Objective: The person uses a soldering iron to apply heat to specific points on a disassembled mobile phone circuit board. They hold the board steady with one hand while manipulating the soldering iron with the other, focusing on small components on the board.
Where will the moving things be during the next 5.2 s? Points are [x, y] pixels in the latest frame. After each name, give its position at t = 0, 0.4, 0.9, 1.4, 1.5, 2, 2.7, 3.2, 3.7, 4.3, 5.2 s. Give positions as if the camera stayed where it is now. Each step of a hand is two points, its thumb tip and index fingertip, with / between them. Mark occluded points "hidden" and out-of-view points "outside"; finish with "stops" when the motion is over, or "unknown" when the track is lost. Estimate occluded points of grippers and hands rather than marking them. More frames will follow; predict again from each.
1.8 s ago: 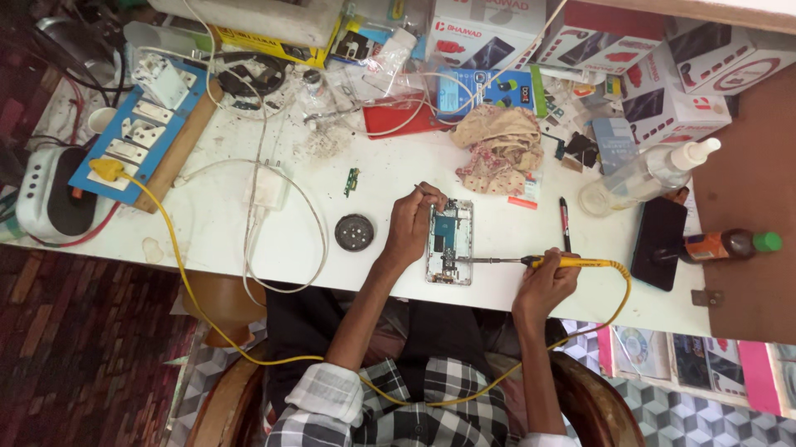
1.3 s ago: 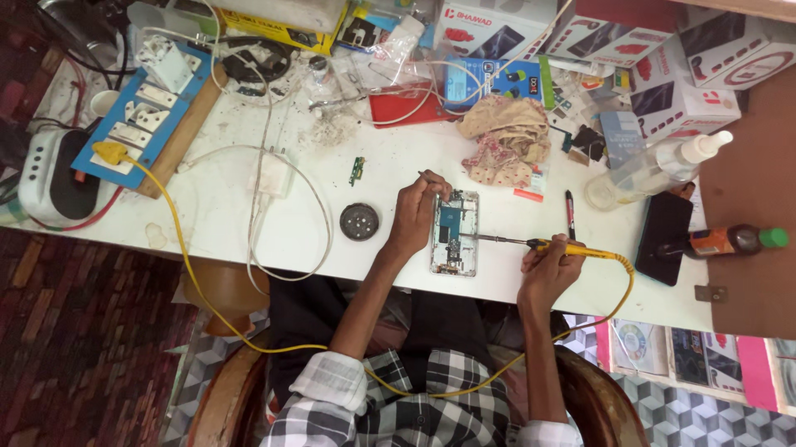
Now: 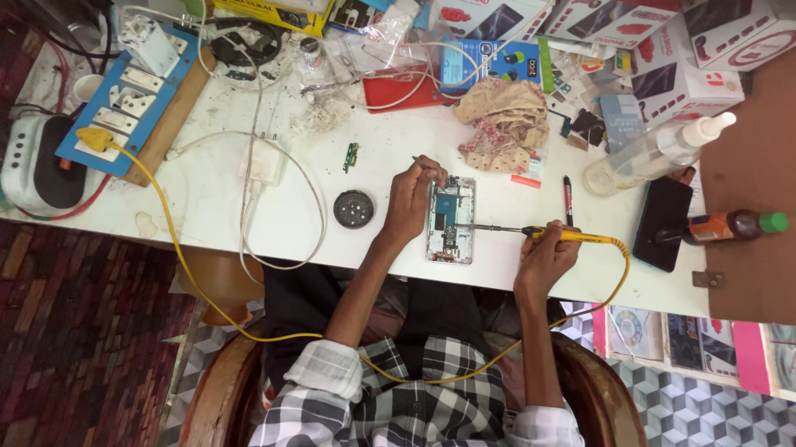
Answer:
thin metal tweezers: [424, 165] [424, 164] [424, 166] [424, 165] [425, 165] [426, 166] [426, 165] [426, 165] [424, 167] [428, 173] [434, 151]

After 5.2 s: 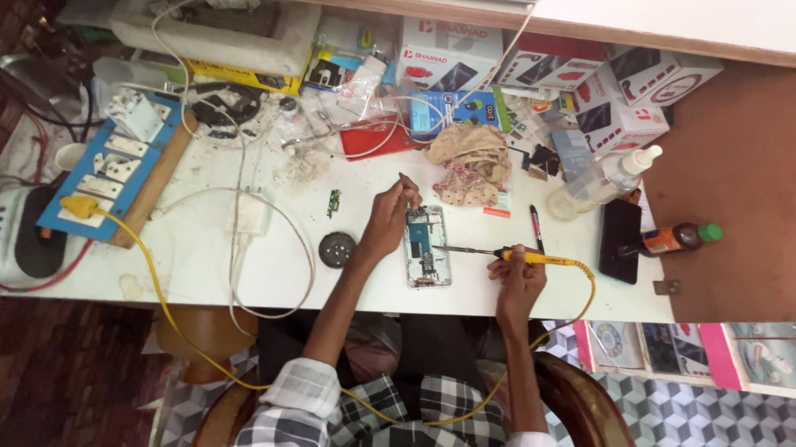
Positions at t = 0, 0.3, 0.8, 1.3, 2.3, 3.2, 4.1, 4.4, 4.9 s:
yellow soldering iron: [506, 253] [498, 254] [510, 253] [510, 252] [511, 251] [499, 242] [489, 243] stops
thin metal tweezers: [407, 186] [413, 189] [396, 196] [390, 196] [400, 203] [402, 207] [398, 196] [392, 201] [392, 204]
left hand: [412, 187]/[414, 200] [414, 190]/[415, 204] [402, 193]/[410, 203] [392, 191]/[404, 193] [403, 199]/[409, 209] [396, 207]/[406, 209] [399, 192]/[408, 202] [395, 197]/[409, 200] [395, 199]/[407, 205]
right hand: [521, 248]/[511, 253] [507, 247]/[499, 252] [523, 245]/[514, 249] [523, 246]/[515, 249] [528, 244]/[519, 249] [514, 234]/[502, 238] [501, 236]/[494, 241] stops

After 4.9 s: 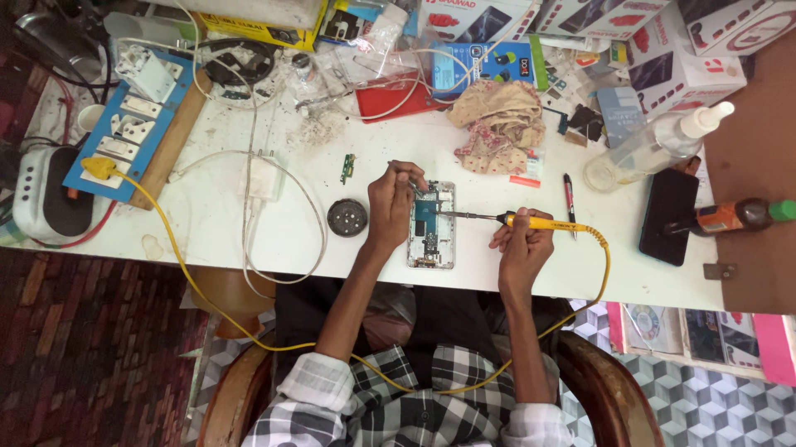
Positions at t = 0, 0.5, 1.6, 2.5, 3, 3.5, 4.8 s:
yellow soldering iron: [509, 219] [509, 218] [511, 216] [512, 222] [516, 230] stops
right hand: [524, 210]/[517, 217] [522, 209]/[516, 215] [528, 208]/[516, 214] [530, 212]/[521, 223] [534, 218]/[526, 231] stops

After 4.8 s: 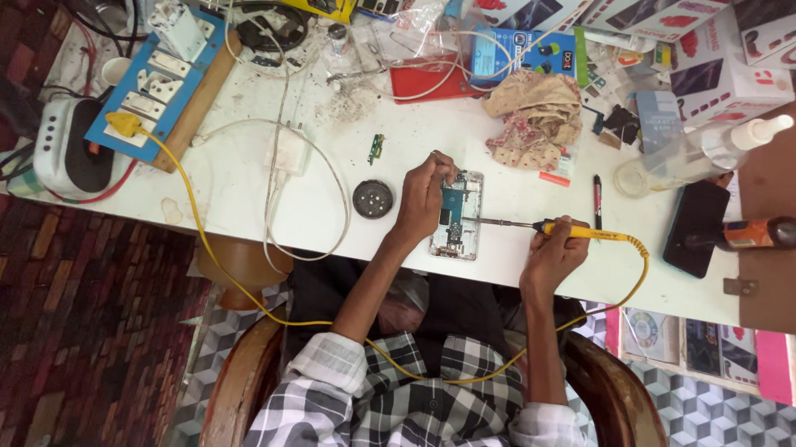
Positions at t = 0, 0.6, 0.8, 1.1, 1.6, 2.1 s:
right hand: [567, 216]/[558, 228] [568, 219]/[558, 229] [571, 217]/[558, 226] [570, 211]/[555, 216] stops

